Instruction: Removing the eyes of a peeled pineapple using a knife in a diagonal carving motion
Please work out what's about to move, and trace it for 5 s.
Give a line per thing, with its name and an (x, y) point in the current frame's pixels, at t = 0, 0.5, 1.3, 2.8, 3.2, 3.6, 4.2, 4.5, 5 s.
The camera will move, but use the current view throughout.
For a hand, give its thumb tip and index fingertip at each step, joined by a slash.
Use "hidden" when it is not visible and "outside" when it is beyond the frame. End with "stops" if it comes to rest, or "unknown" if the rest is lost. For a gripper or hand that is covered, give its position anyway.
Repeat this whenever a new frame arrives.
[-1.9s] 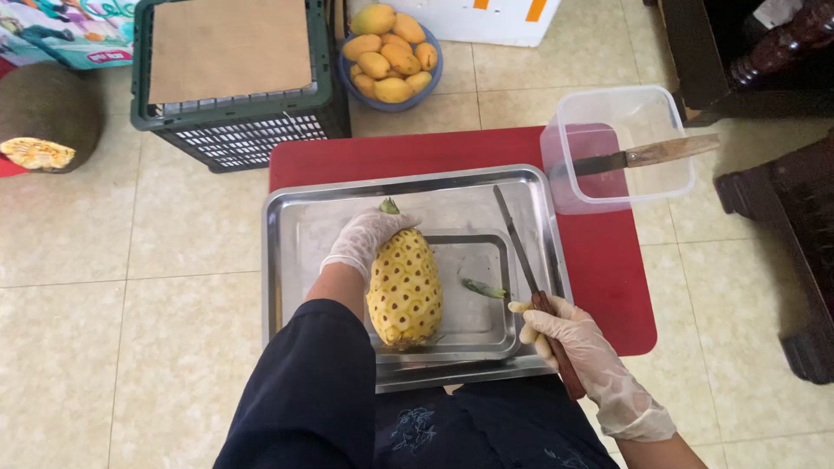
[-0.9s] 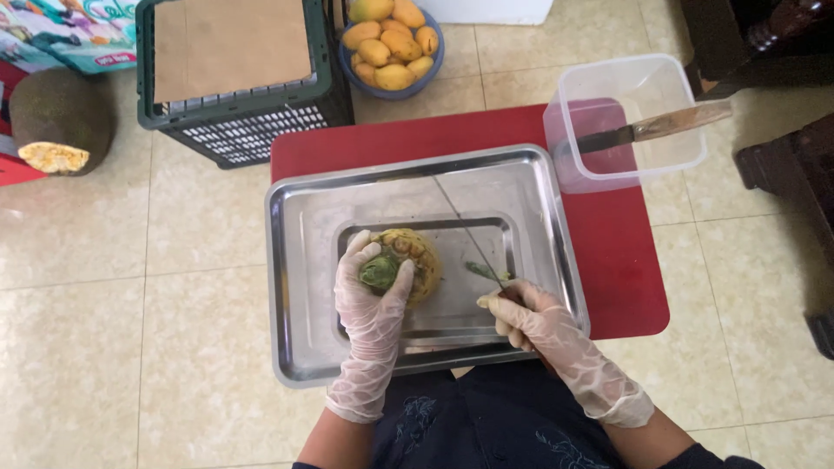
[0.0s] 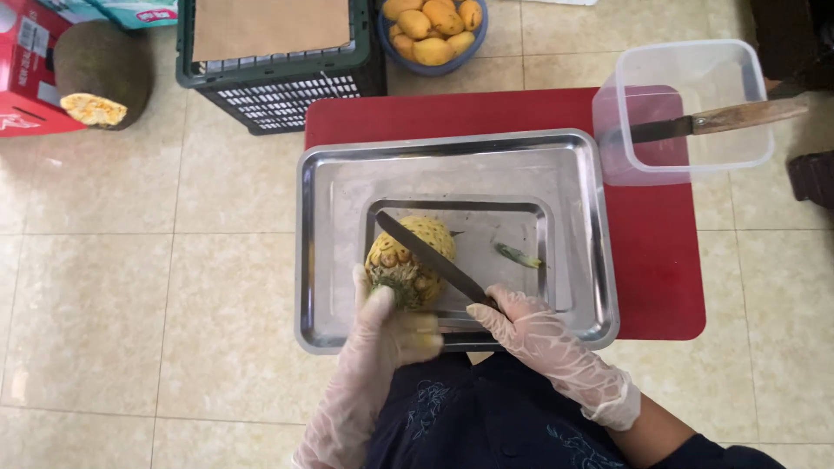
peeled pineapple with green stem: (409, 262) (419, 270) (434, 268) (432, 280) (437, 279) (428, 281) (409, 303) (399, 291) (419, 227)
round-tipped knife with reddish-brown handle: (480, 296) (504, 289) (508, 310) (504, 289) (486, 274) (469, 269) (500, 261) (475, 207) (488, 171)
small steel tray: (459, 258) (459, 258) (459, 258) (459, 258) (459, 258) (459, 258) (459, 258) (455, 258) (452, 209)
left hand: (390, 289)/(356, 273) (414, 299)/(442, 309) (454, 302)/(454, 305) (445, 326)/(445, 329) (451, 332)/(438, 323) (440, 320)/(448, 328) (414, 368)/(411, 363) (404, 350)/(397, 342) (428, 284)/(423, 272)
right hand: (472, 309)/(493, 318) (507, 303)/(495, 312) (498, 331)/(535, 326) (511, 300)/(524, 327) (474, 280)/(493, 290) (458, 279)/(496, 290) (481, 272)/(486, 289) (471, 233)/(470, 219) (472, 185)/(473, 184)

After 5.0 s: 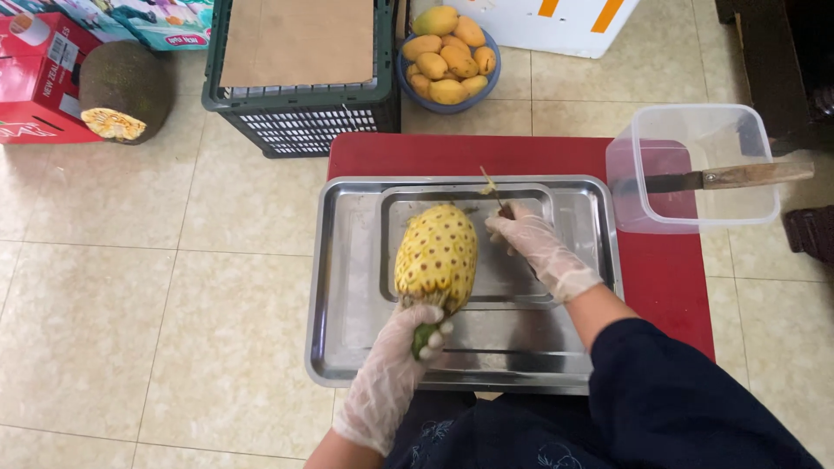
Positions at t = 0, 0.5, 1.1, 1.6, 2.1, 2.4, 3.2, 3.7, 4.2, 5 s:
peeled pineapple with green stem: (435, 259) (438, 245) (444, 240) (448, 250) (447, 244) (447, 248) (446, 247) (448, 249) (439, 249) (436, 261)
round-tipped knife with reddish-brown handle: (503, 208) (511, 273) (504, 279) (485, 224) (511, 271) (499, 229) (506, 259) (493, 242) (499, 245) (498, 247)
left hand: (443, 317)/(436, 304) (451, 293)/(444, 286) (460, 286)/(456, 289) (467, 296)/(461, 296) (463, 288)/(458, 289) (461, 293)/(458, 293) (457, 300)/(452, 298) (463, 298)/(458, 298) (448, 301)/(448, 303) (434, 320)/(437, 315)
right hand: (488, 221)/(488, 220) (511, 283)/(517, 302) (487, 296)/(520, 293) (479, 216)/(502, 234) (495, 282)/(527, 289) (489, 226)/(503, 265) (507, 267)/(528, 296) (479, 246)/(504, 260) (482, 249)/(507, 261) (488, 247)/(521, 278)

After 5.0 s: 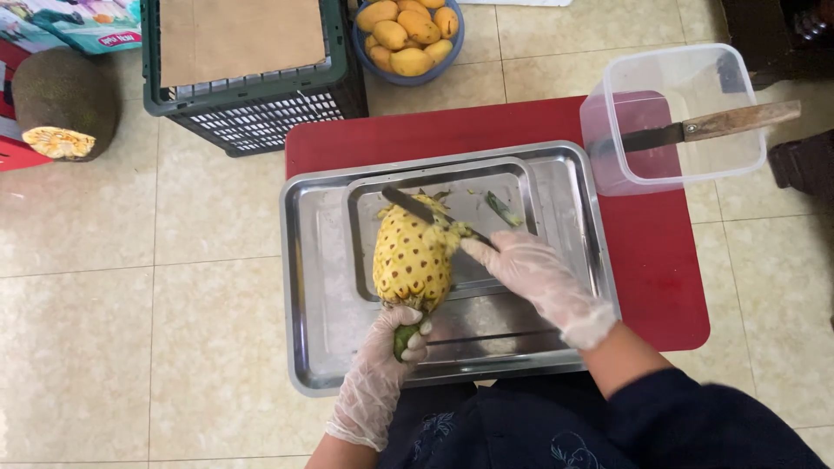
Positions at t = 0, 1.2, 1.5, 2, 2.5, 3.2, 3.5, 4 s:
round-tipped knife with reddish-brown handle: (472, 237) (503, 299) (495, 286) (502, 288) (479, 260) (489, 253) (470, 221) (500, 289)
left hand: (418, 317)/(422, 309) (419, 298)/(427, 303) (427, 295)/(433, 300) (440, 307)/(432, 313) (442, 308)/(434, 312) (439, 315)/(431, 318) (436, 315)/(431, 316) (422, 290)/(431, 299)
right hand: (461, 239)/(500, 266) (489, 318)/(522, 315) (472, 301)/(508, 300) (497, 304)/(529, 317) (464, 267)/(487, 273) (479, 256)/(484, 243) (466, 219)/(486, 262) (504, 309)/(527, 309)

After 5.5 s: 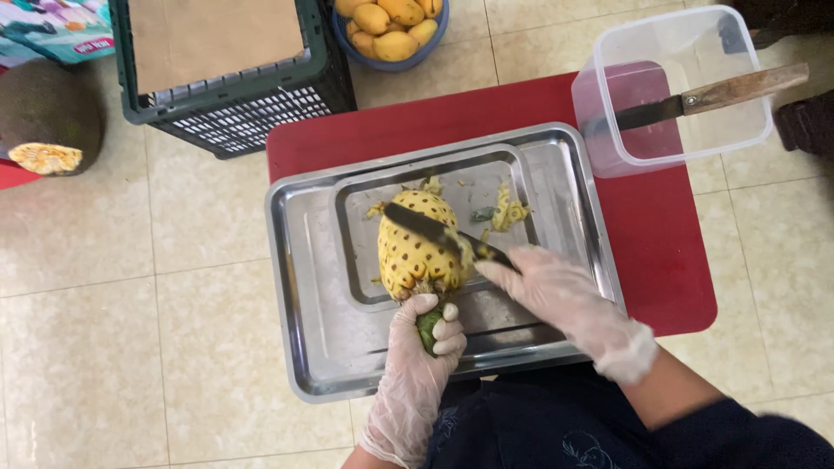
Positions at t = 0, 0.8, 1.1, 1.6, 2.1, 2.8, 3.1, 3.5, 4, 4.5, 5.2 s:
peeled pineapple with green stem: (420, 246) (411, 248) (405, 243) (407, 240) (411, 240) (406, 240) (407, 242) (404, 240) (400, 239) (401, 240) (406, 243)
round-tipped knife with reddish-brown handle: (487, 253) (463, 221) (486, 269) (474, 265) (467, 239) (468, 246) (471, 246) (478, 215) (480, 279) (470, 265) (487, 277)
left hand: (437, 302)/(436, 307) (417, 305)/(423, 315) (407, 295)/(416, 306) (413, 289)/(420, 299) (421, 292)/(429, 302) (416, 291)/(424, 302) (422, 292)/(425, 303) (408, 292)/(418, 304) (398, 291)/(411, 297) (403, 290)/(412, 302) (412, 298)/(416, 309)
right hand: (479, 262)/(500, 272) (454, 212)/(473, 259) (493, 285)/(490, 282) (469, 286)/(502, 283) (453, 249)/(472, 259) (458, 259)/(486, 264) (456, 255)/(492, 277) (481, 213)/(458, 223) (481, 302)/(505, 296) (465, 285)/(499, 289) (492, 296)/(504, 303)

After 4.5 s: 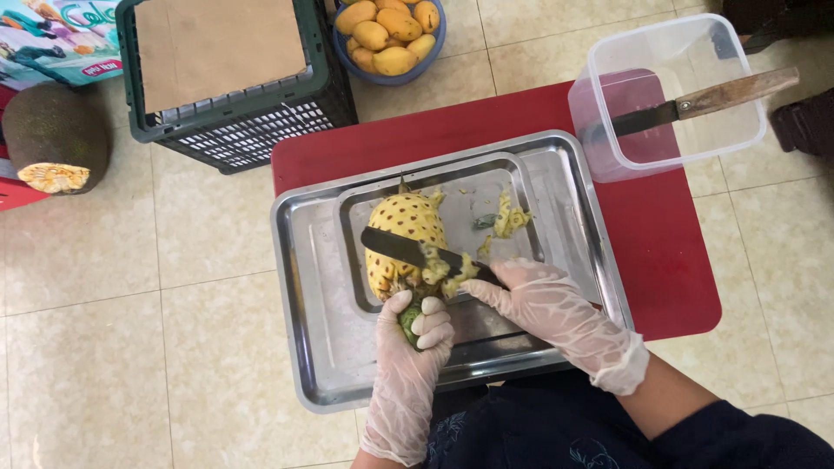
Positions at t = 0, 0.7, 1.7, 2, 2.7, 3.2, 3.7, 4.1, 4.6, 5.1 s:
peeled pineapple with green stem: (405, 246) (411, 249) (416, 250) (416, 252) (405, 253) (405, 259) (401, 253) (406, 256) (412, 260) (395, 264)
round-tipped knife with reddish-brown handle: (474, 270) (491, 281) (472, 249) (485, 261) (483, 253) (454, 231) (440, 218) (498, 233) (501, 266) (469, 263)
left hand: (409, 295)/(417, 307) (418, 304)/(421, 314) (429, 304)/(432, 312) (426, 305)/(426, 317) (399, 307)/(411, 321) (402, 314)/(409, 327) (396, 304)/(406, 316) (403, 311)/(411, 323) (419, 316)/(415, 307) (386, 323)/(391, 326)
right hand: (470, 289)/(503, 292) (497, 299)/(509, 307) (460, 263)/(482, 271) (491, 270)/(509, 300) (490, 260)/(488, 284) (442, 233)/(469, 231) (431, 217)/(457, 221) (494, 217)/(483, 269) (488, 285)/(493, 290) (467, 277)/(487, 283)

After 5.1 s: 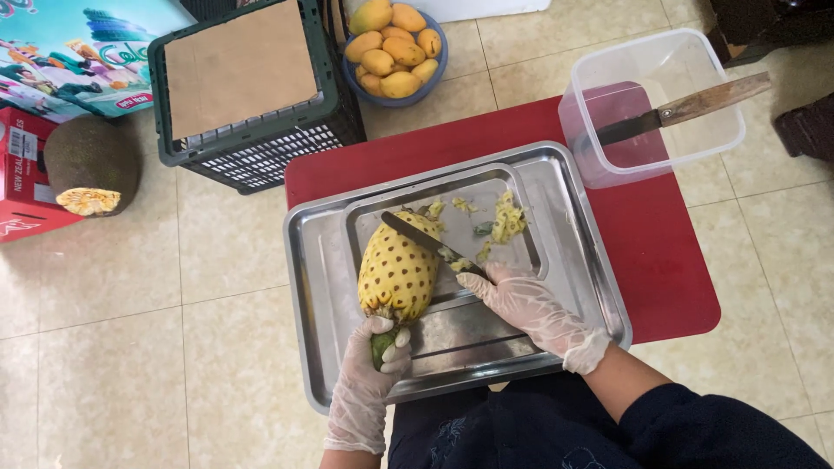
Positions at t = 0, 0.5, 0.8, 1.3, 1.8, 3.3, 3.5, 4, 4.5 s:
peeled pineapple with green stem: (397, 270) (395, 268) (396, 267) (413, 263) (428, 251) (434, 252) (435, 254) (434, 256) (427, 254)
round-tipped knife with reddish-brown handle: (467, 266) (442, 235) (431, 223) (481, 249) (499, 298) (505, 293) (496, 281) (495, 271) (489, 253)
left hand: (390, 325)/(395, 329) (389, 323)/(396, 330) (389, 323)/(393, 330) (414, 317)/(413, 315) (448, 299)/(417, 284) (453, 310)/(416, 277) (459, 310)/(415, 276) (454, 310)/(413, 281) (443, 311)/(412, 283)
right hand: (464, 278)/(485, 286) (431, 239)/(461, 267) (424, 222)/(444, 236) (479, 255)/(483, 257) (488, 319)/(515, 304) (494, 310)/(521, 307) (481, 298)/(507, 293) (482, 287)/(508, 288) (475, 262)/(503, 273)

